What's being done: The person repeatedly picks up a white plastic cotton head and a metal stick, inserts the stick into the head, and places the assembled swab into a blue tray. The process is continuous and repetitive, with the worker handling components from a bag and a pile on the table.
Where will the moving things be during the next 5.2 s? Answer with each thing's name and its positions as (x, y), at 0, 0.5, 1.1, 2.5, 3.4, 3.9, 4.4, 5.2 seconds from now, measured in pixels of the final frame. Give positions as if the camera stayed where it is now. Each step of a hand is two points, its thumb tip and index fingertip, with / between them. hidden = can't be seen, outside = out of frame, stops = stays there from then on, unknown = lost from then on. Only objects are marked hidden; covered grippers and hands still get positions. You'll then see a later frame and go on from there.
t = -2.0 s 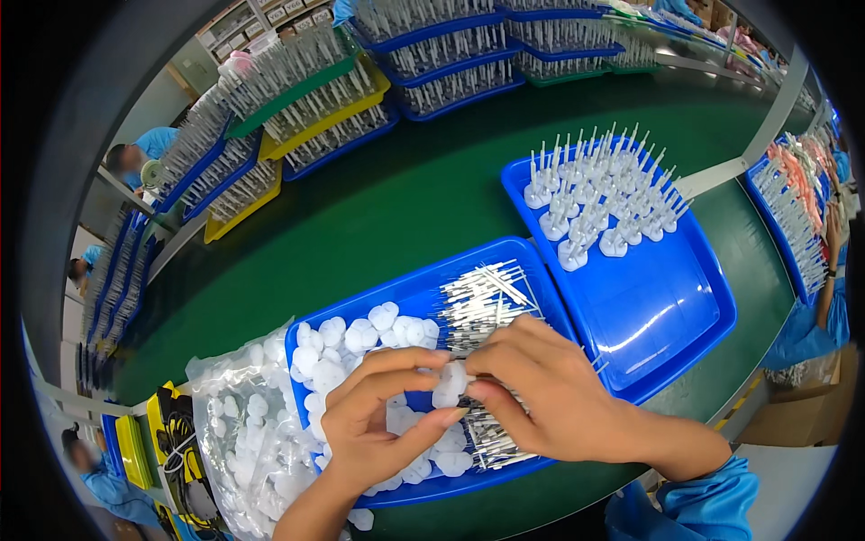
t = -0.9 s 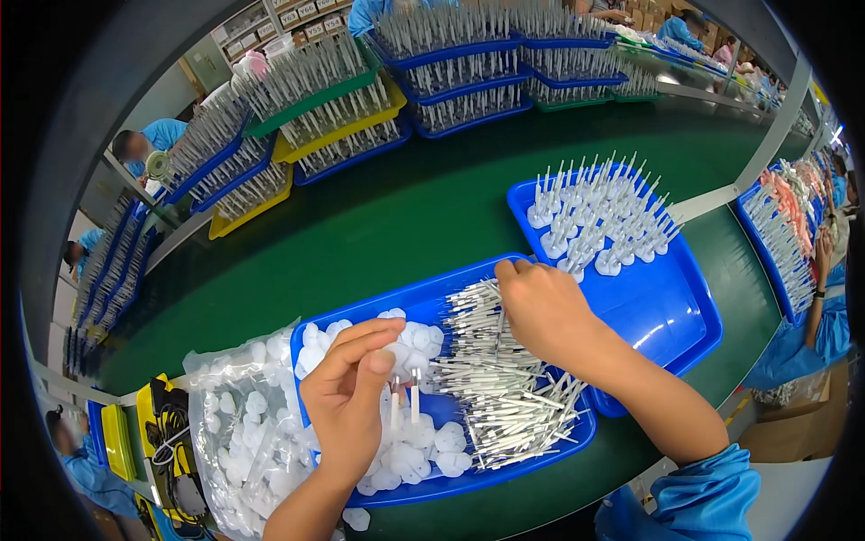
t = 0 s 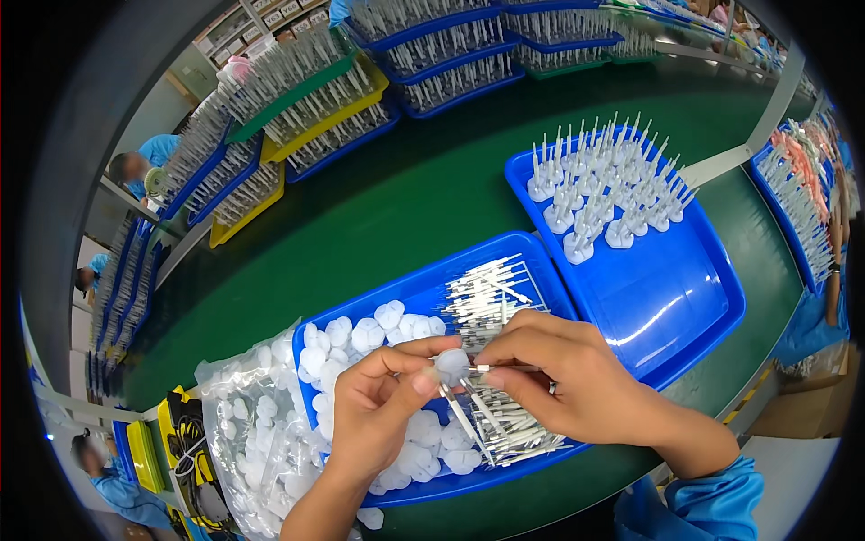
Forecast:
white plastic head: (451, 365) (456, 376) (462, 388) (446, 370) (566, 287) (605, 256) stops
thin white metal-tipped stick: (487, 368) (480, 374) (482, 387) (485, 388) hidden hidden hidden hidden
left hand: (427, 375)/(435, 370) (454, 406)/(444, 376) (451, 416)/(455, 388) (447, 402)/(440, 356) (394, 377)/(371, 353) (410, 398)/(396, 365) (416, 373)/(438, 351) (451, 400)/(443, 369)
right hand: (497, 381)/(494, 366) (489, 389)/(503, 375) (491, 394)/(505, 385) (495, 398)/(478, 375) (609, 278)/(615, 270) (522, 293)/(519, 279) (512, 372)/(486, 349) (490, 381)/(497, 368)

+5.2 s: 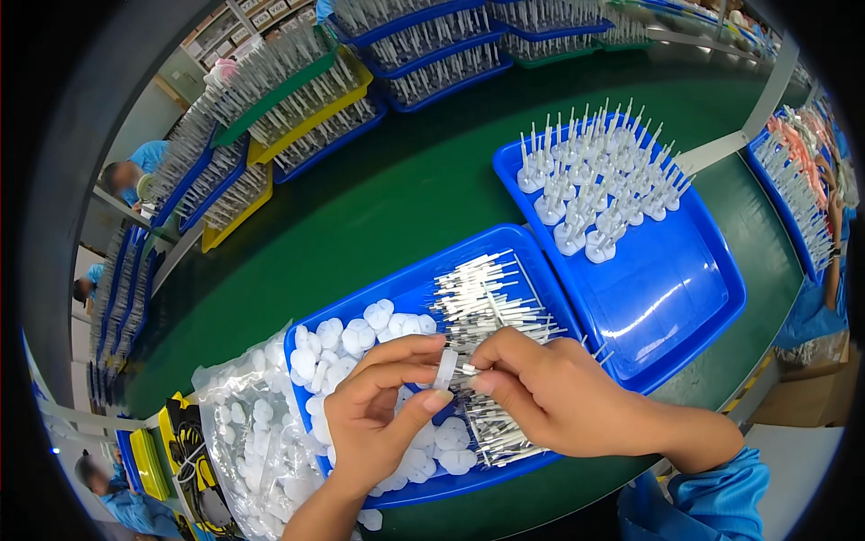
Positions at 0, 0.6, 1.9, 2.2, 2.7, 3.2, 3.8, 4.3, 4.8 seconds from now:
white plastic head: (445, 371) (448, 385) (452, 386) (399, 363) (422, 346) (435, 361) (442, 374) (446, 381) (448, 379)
thin white metal-tipped stick: (472, 369) (473, 382) hidden (444, 389) (460, 366) (477, 393) hidden hidden hidden
thin white metal-tipped stick: hidden hidden hidden hidden (482, 340) (473, 363) (471, 368) stops
left hand: (442, 400)/(432, 369) (442, 415)/(443, 385) (462, 413)/(455, 371) (390, 369)/(384, 326) (406, 354)/(418, 336) (418, 377)/(421, 364) (440, 404)/(436, 373) (443, 413)/(439, 381) (444, 411)/(442, 381)
right hand: (481, 381)/(488, 367) (481, 392)/(494, 381) (489, 390)/(473, 375) (531, 331)/(491, 312) (507, 347)/(491, 332) (487, 372)/(485, 362) (477, 381)/(490, 367) (480, 385)/(491, 373) (481, 385)/(493, 374)

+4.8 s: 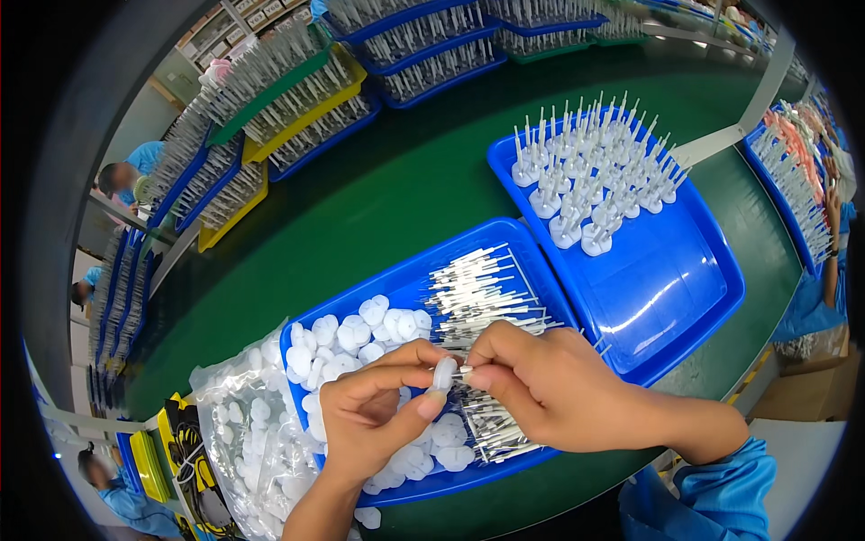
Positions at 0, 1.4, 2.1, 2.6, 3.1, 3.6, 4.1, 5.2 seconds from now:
white plastic head: (443, 375) (444, 376) (350, 335) (401, 327) (430, 361) (440, 375) (449, 380) (439, 388)
thin white metal-tipped stick: hidden hidden (353, 386) (419, 379) (445, 414) (474, 413) (478, 436) hidden
thin white metal-tipped stick: (469, 369) hidden (373, 374) (442, 365) (474, 406) hidden hidden hidden
thin white metal-tipped stick: hidden hidden hidden (475, 322) (468, 361) (468, 374) (471, 375) hidden
left hand: (439, 407)/(437, 376) (457, 407)/(452, 381) (324, 325)/(341, 306) (386, 340)/(394, 324) (413, 378)/(415, 363) (445, 406)/(436, 371) (443, 409)/(447, 381) (457, 408)/(441, 370)
right hand: (476, 379)/(489, 368) (478, 383)/(470, 368) (458, 369)/(456, 354) (492, 337)/(471, 317) (483, 368)/(478, 356) (476, 386)/(486, 369) (478, 384)/(494, 371) (476, 389)/(465, 372)

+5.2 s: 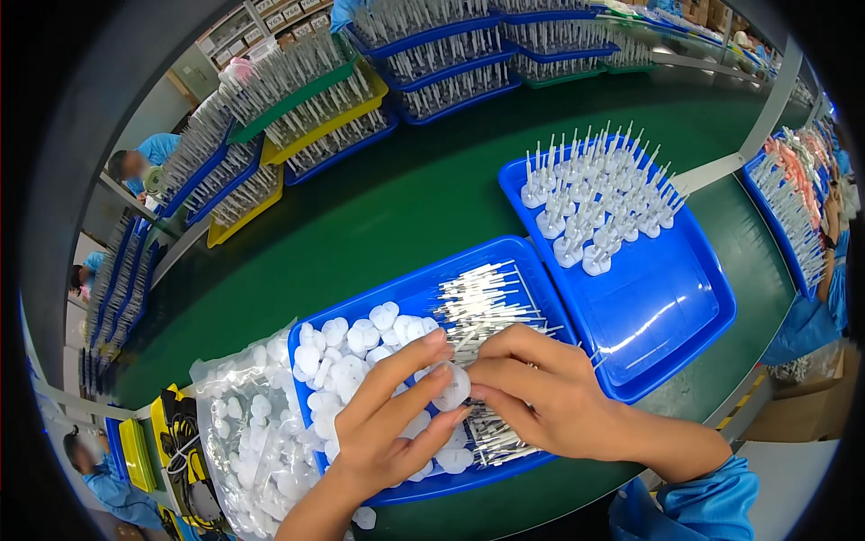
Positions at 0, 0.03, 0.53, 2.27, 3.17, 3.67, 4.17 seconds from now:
white plastic head: (450, 387) (452, 386) (539, 326) (583, 282) stops
white plastic head: hidden hidden hidden (410, 342) (495, 412) (445, 357) (442, 362)
bunch of white metal-tipped sticks: hidden hidden hidden (520, 326) (513, 306) (508, 362) (511, 369)
left hand: (463, 410)/(452, 371) (464, 409)/(452, 367) (422, 372)/(422, 341) (395, 342)/(417, 345) (476, 423)/(484, 393) (425, 367)/(431, 339) (437, 386)/(431, 357)
right hand: (482, 391)/(474, 375) (484, 391)/(475, 375) (566, 339)/(570, 332) (512, 309)/(490, 303) (494, 318)/(483, 307) (487, 377)/(483, 353) (489, 381)/(489, 366)

